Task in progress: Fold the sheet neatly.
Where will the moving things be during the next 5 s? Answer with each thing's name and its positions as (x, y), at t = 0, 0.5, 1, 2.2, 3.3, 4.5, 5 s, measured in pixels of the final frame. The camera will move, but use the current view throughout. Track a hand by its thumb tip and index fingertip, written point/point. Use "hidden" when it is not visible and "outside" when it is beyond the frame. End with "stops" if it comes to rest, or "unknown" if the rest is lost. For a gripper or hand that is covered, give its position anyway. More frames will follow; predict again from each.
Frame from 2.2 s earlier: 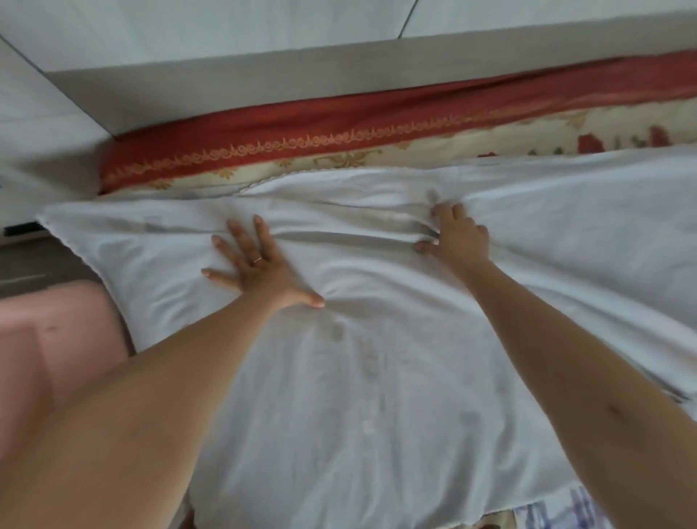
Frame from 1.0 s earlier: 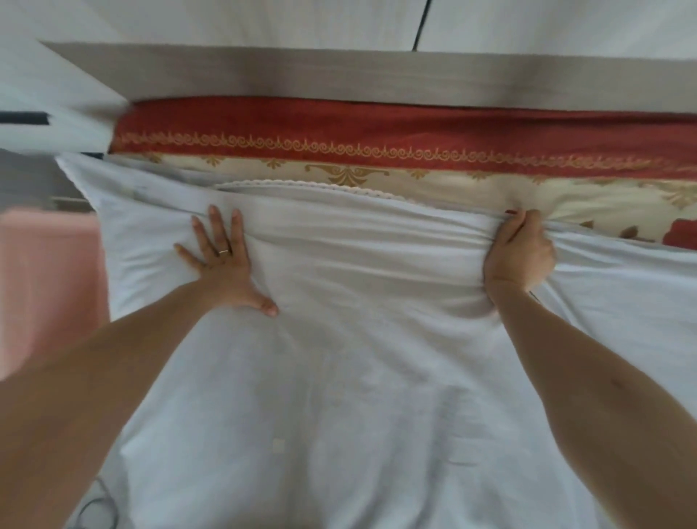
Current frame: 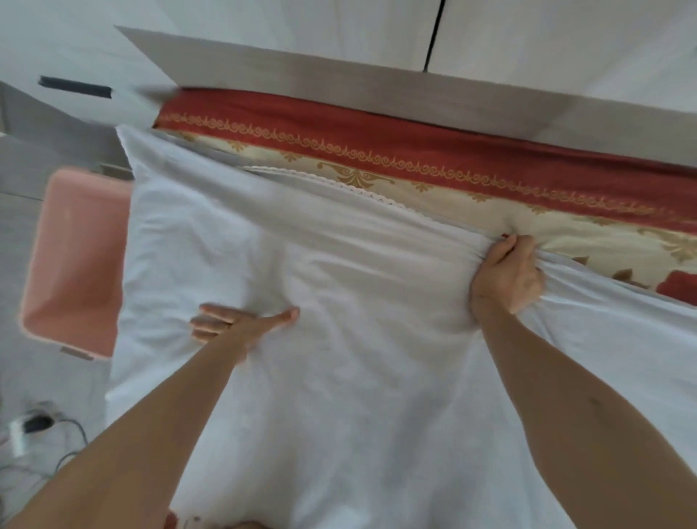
white bed sheet: (414, 376) (357, 363) (333, 357) (449, 420) (498, 427) (468, 397) (447, 394)
left hand: (301, 307)/(205, 307) (296, 308)/(198, 308) (294, 305)/(198, 307) (334, 364)/(298, 330) (490, 387)/(380, 334) (445, 210)/(441, 213) (441, 217)/(444, 201)
right hand: (517, 238)/(515, 250) (295, 191)/(307, 186) (287, 164)/(290, 154) (556, 396)/(564, 360) (684, 335)/(685, 323) outside (523, 293)/(538, 255)

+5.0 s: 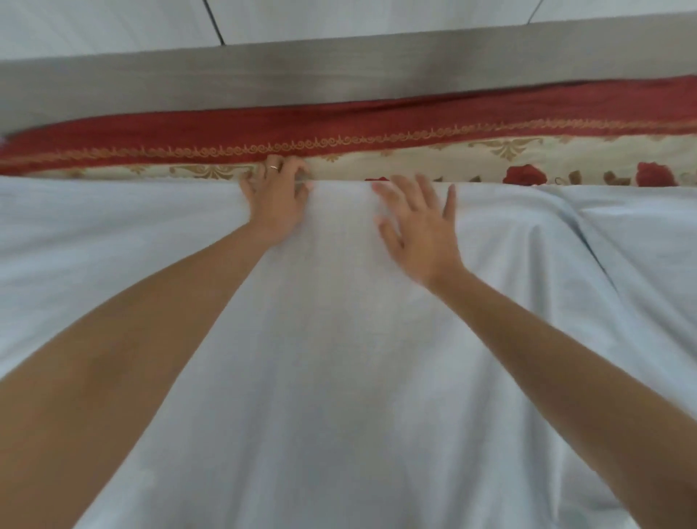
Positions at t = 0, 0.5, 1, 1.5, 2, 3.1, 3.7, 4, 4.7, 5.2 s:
white bed sheet: (370, 349) (392, 391) (477, 375) (469, 370) (490, 388) (683, 355) (687, 341) (681, 336) outside outside
left hand: (300, 178)/(301, 165) (384, 352)/(303, 272) (397, 362)/(307, 277) (396, 362)/(309, 274) (443, 405)/(367, 330) (692, 417)/(575, 354) (693, 413)/(580, 352) (689, 416)/(575, 352) outside outside
right hand: (390, 213)/(391, 177) (389, 275)/(399, 235) (646, 323)/(659, 339) (492, 378)/(548, 307) (496, 387)/(542, 312) outside outside outside outside outside

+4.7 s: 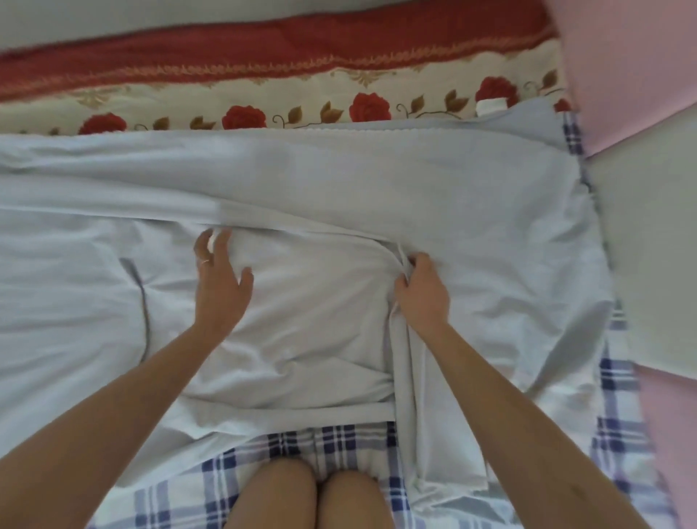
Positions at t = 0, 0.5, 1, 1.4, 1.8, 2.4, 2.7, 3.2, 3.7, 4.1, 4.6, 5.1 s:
white bed sheet: (305, 284) (316, 297) (322, 294) (347, 302) (364, 276) (360, 266) (362, 263) (328, 267) (228, 273) (215, 265) (219, 252) (213, 274)
left hand: (245, 268)/(225, 229) (286, 202)/(292, 203) (320, 190)/(325, 169) (329, 177)/(328, 178) (319, 114)/(325, 113) (333, 171)/(318, 126) (315, 118)/(315, 120) (303, 125)/(313, 116) (186, 176)/(129, 172) (131, 157)/(128, 133) (135, 132)/(133, 131) (287, 283)/(265, 259)
right hand: (402, 278)/(413, 259) (434, 274)/(435, 275) (434, 277)/(460, 223) (549, 291)/(547, 289) (623, 145)/(629, 131) (594, 122)/(608, 104) (604, 100)/(614, 91) (369, 151)/(415, 119) (299, 144)/(317, 103) (284, 152)/(302, 124) (287, 152)/(304, 126) (277, 156)/(299, 122)

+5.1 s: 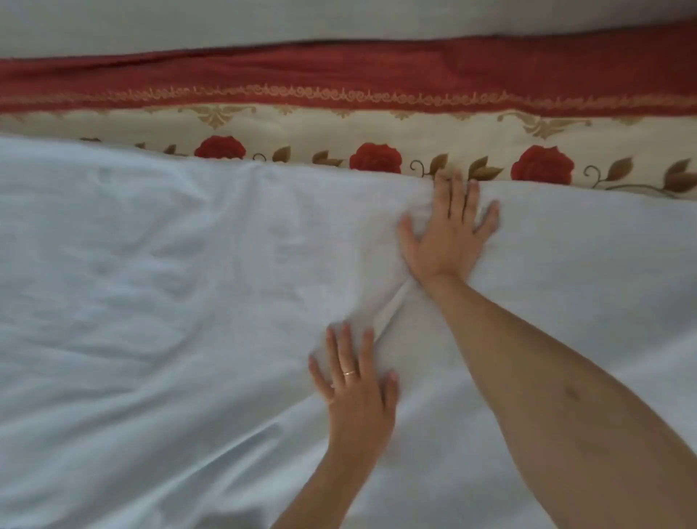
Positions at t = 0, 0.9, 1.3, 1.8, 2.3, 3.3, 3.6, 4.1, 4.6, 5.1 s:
white bed sheet: (305, 344) (440, 412) (528, 469) (515, 421) (438, 396) (487, 337) (492, 317) (492, 323) (501, 350) (483, 350)
left hand: (391, 375)/(367, 335) outside outside outside (510, 450)/(488, 367) (493, 180)/(496, 180) (482, 195)/(480, 188) (493, 190)/(469, 193) stops
right hand: (408, 215)/(444, 173) outside outside outside outside outside outside outside outside outside

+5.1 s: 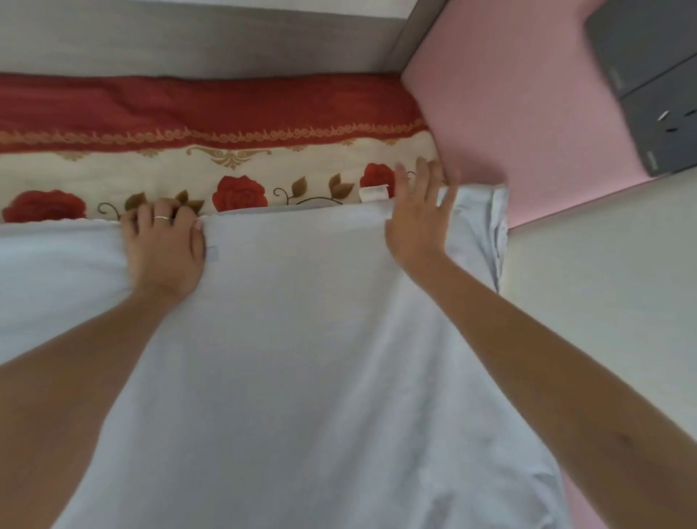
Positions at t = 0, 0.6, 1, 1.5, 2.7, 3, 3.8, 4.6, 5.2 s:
white bed sheet: (272, 365) (233, 398) (163, 404) stops
left hand: (191, 219)/(176, 223) (194, 221)/(182, 219) (187, 220)/(171, 207) (39, 415)/(68, 361) (25, 432)/(58, 375) (16, 439)/(53, 377) outside outside unknown
right hand: (392, 214)/(400, 165) (299, 307)/(313, 262) (268, 361)/(286, 319) (270, 359)/(289, 319) outside outside outside outside outside

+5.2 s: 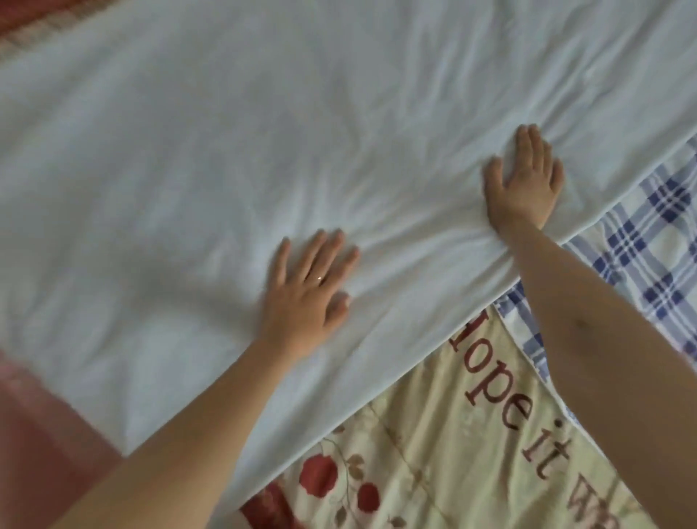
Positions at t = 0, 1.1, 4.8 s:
white bed sheet: (327, 175) (286, 289) hidden
left hand: (342, 295)/(349, 249) outside/(128, 526) unknown
right hand: (497, 159)/(527, 128) outside unknown

